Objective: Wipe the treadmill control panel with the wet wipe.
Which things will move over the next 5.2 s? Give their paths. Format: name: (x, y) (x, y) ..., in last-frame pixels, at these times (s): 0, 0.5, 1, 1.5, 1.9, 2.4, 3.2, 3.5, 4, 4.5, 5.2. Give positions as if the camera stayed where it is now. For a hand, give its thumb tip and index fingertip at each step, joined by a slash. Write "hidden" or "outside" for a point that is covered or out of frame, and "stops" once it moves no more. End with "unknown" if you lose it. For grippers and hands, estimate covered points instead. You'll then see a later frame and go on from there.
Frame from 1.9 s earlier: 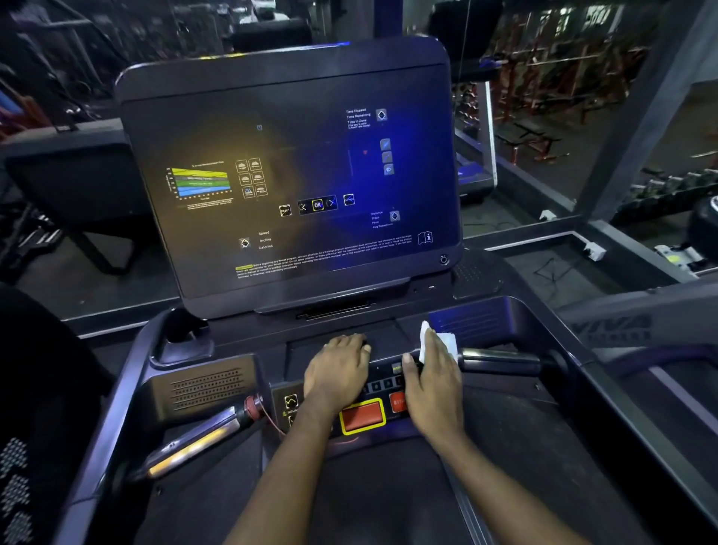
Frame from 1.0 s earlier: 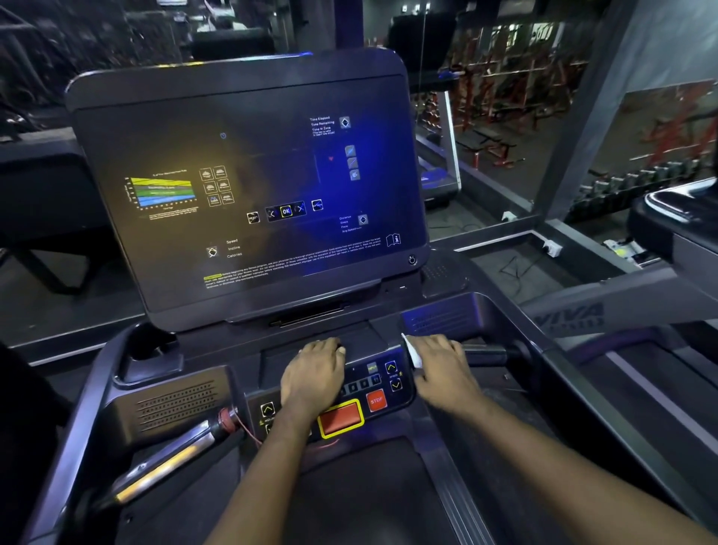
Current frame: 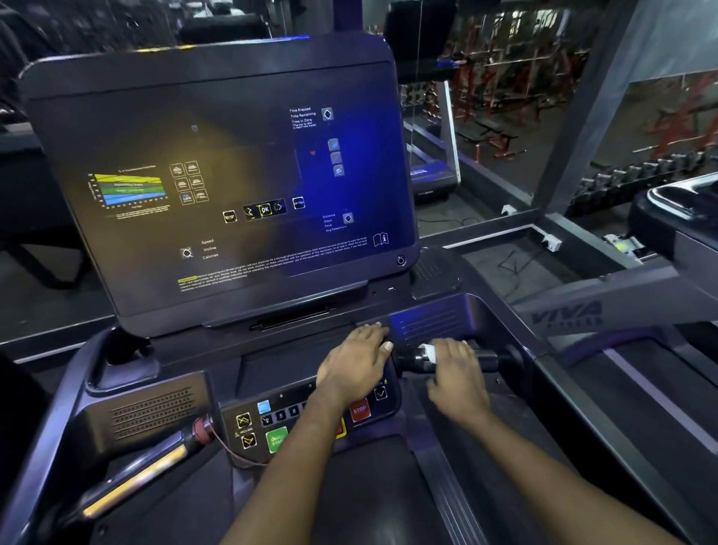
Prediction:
white wet wipe: (429, 353) (435, 357) (439, 356) (492, 350) (498, 355) (480, 346) (472, 373) (423, 373) (410, 375) (423, 322) (433, 324)
left hand: (387, 341)/(385, 326) (387, 343)/(386, 327) (388, 341)/(387, 325) (387, 342)/(386, 326) (387, 342)/(386, 327) (387, 341)/(386, 326) (388, 341)/(387, 325) (390, 342)/(387, 323) (390, 344)/(384, 316) (365, 329)/(367, 309) (363, 275)/(377, 248)
right hand: (433, 387)/(432, 353) (439, 398)/(441, 350) (428, 396)/(441, 351) (470, 364)/(489, 347) (471, 367)/(496, 354) (511, 327)/(495, 328) (513, 355)/(493, 338) (463, 347)/(435, 339) (427, 362)/(417, 364) (422, 329)/(421, 331) (394, 303)/(412, 315)

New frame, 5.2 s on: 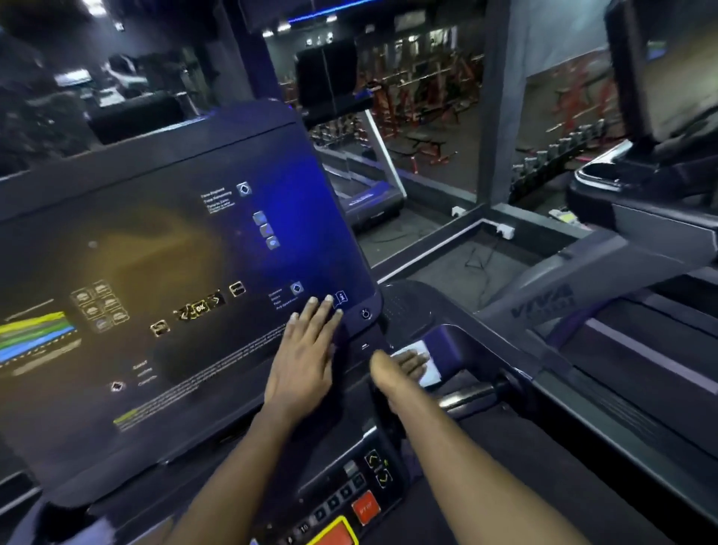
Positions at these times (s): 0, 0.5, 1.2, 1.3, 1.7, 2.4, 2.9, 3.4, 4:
white wet wipe: (418, 363) (448, 353) (438, 350) (447, 346) (443, 348) (436, 351) (396, 376) (413, 358) (414, 327)
left hand: (328, 345)/(336, 311) (340, 353)/(350, 317) stops
right hand: (372, 353)/(395, 357) (417, 333)/(451, 342) (410, 334)/(439, 339) (421, 329)/(448, 337) unknown

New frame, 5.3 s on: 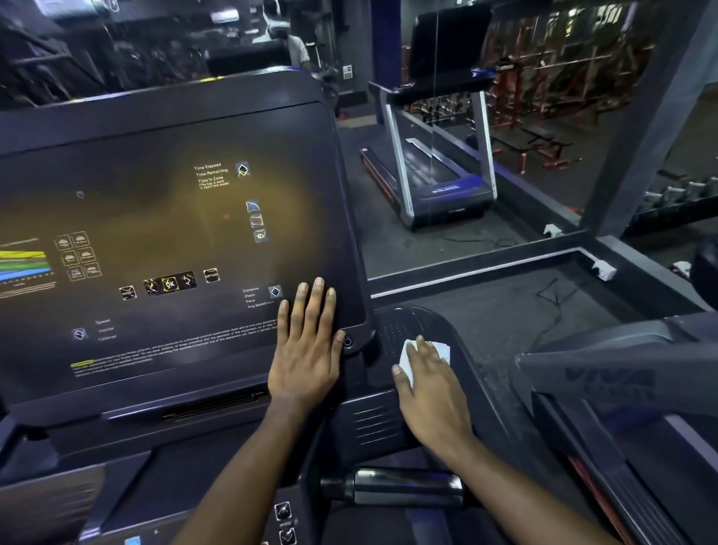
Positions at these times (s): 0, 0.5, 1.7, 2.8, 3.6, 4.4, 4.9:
white wet wipe: (425, 355) (419, 343) (392, 312) (379, 310) hidden (444, 322) (456, 358)
right hand: (397, 366)/(411, 342) (398, 366)/(406, 338) (379, 332)/(378, 308) (385, 312)/(379, 303) (372, 308)/(375, 312) (439, 343)/(442, 315) (437, 374)/(447, 349)

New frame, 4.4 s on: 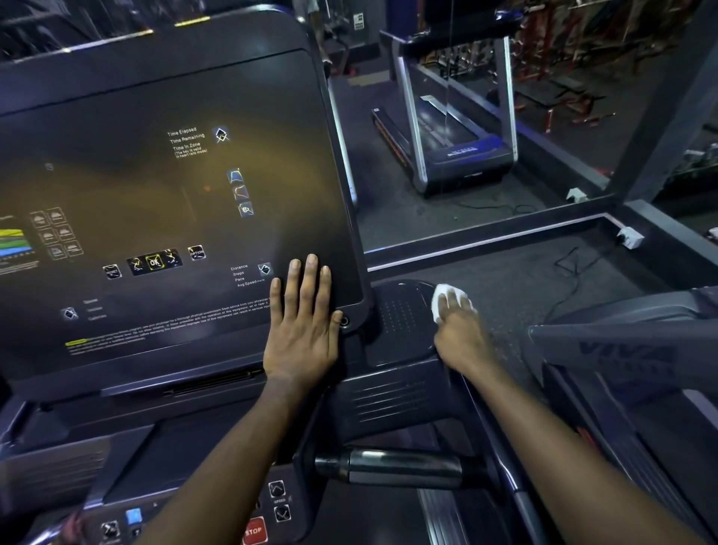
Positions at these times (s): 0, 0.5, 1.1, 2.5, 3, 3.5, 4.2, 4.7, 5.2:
white wet wipe: (450, 299) (460, 338) (462, 338) (485, 392) (486, 399) (492, 412) (470, 452) (470, 448) (408, 446)
left hand: (333, 309)/(318, 266) (333, 309)/(319, 266) (351, 284)/(343, 247) (393, 326)/(393, 286) (414, 381)/(423, 339) (411, 384)/(423, 339) (387, 402)/(413, 376) (354, 427)/(370, 418) (346, 418)/(366, 405)
right hand: (444, 321)/(448, 291) (439, 354)/(451, 328) (449, 358)/(459, 332) (484, 448)/(472, 400) (476, 471)/(469, 412) (467, 441)/(487, 403) (426, 475)/(444, 454) (459, 485)/(469, 449) (399, 503)/(390, 446)

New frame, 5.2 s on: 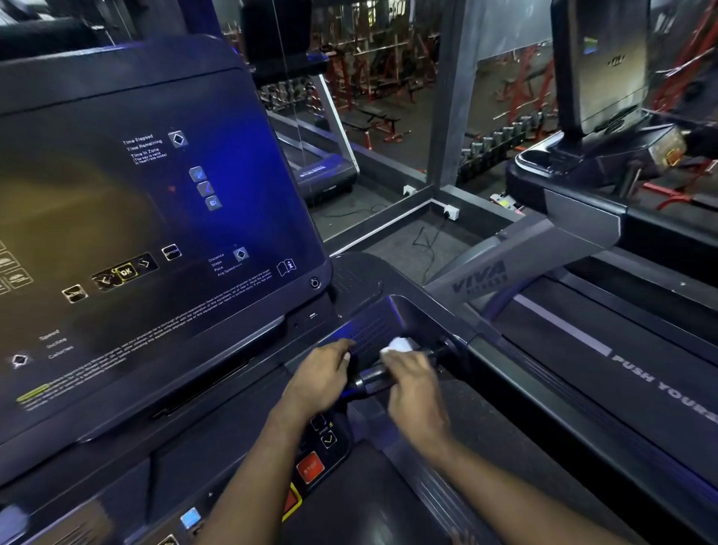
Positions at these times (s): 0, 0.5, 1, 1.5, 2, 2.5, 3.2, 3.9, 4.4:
white wet wipe: (397, 346) (406, 386) (369, 405) (399, 371) (431, 334) (475, 334) (460, 334) (470, 337) (479, 340)
left hand: (344, 353)/(353, 341) (346, 353)/(353, 349) (341, 350)/(350, 344) (336, 346)/(345, 340) (350, 347)/(363, 340) (427, 337)/(439, 318) (437, 338)/(443, 310) (443, 349)/(453, 313) (445, 352)/(455, 315)
right hand: (407, 384)/(384, 355) (419, 356)/(427, 361) (375, 388)/(388, 386) (365, 390)/(348, 382) (445, 336)/(437, 323) (495, 339)/(482, 325) (469, 346)/(465, 319) (477, 353)/(480, 329) (476, 359)/(490, 335)

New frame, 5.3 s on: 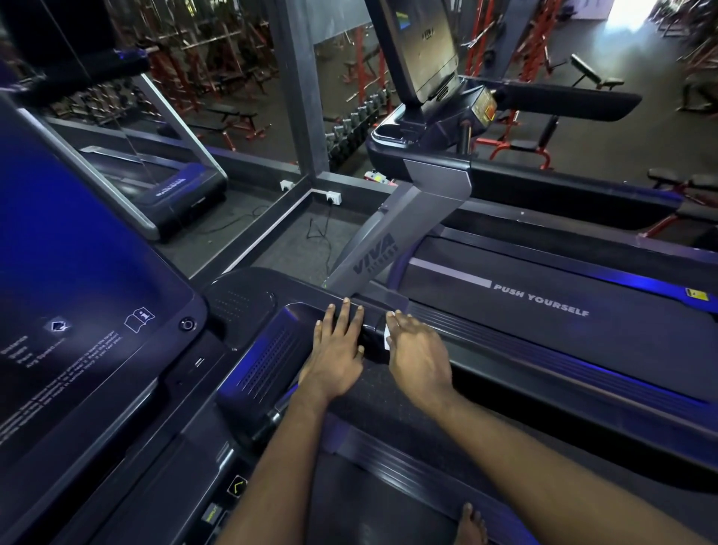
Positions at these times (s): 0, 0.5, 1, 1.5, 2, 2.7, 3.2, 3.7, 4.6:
white wet wipe: (388, 336) (386, 335) (395, 339) (473, 359) (492, 364) (550, 385) (591, 403) (636, 420) outside
left hand: (357, 345)/(356, 304) (357, 345)/(357, 303) (359, 345)/(357, 303) (365, 354)/(384, 317) (396, 367)/(405, 324) (468, 382)/(475, 335) (469, 398)/(476, 340) (545, 413)/(555, 364) (608, 431)/(580, 374)
right hand: (398, 344)/(394, 314) (394, 349)/(389, 304) (394, 349)/(396, 308) (441, 352)/(465, 327) (458, 368)/(474, 337) (517, 395)/(529, 359) (556, 414)/(571, 374) (597, 434)/(611, 394) (705, 455)/outside

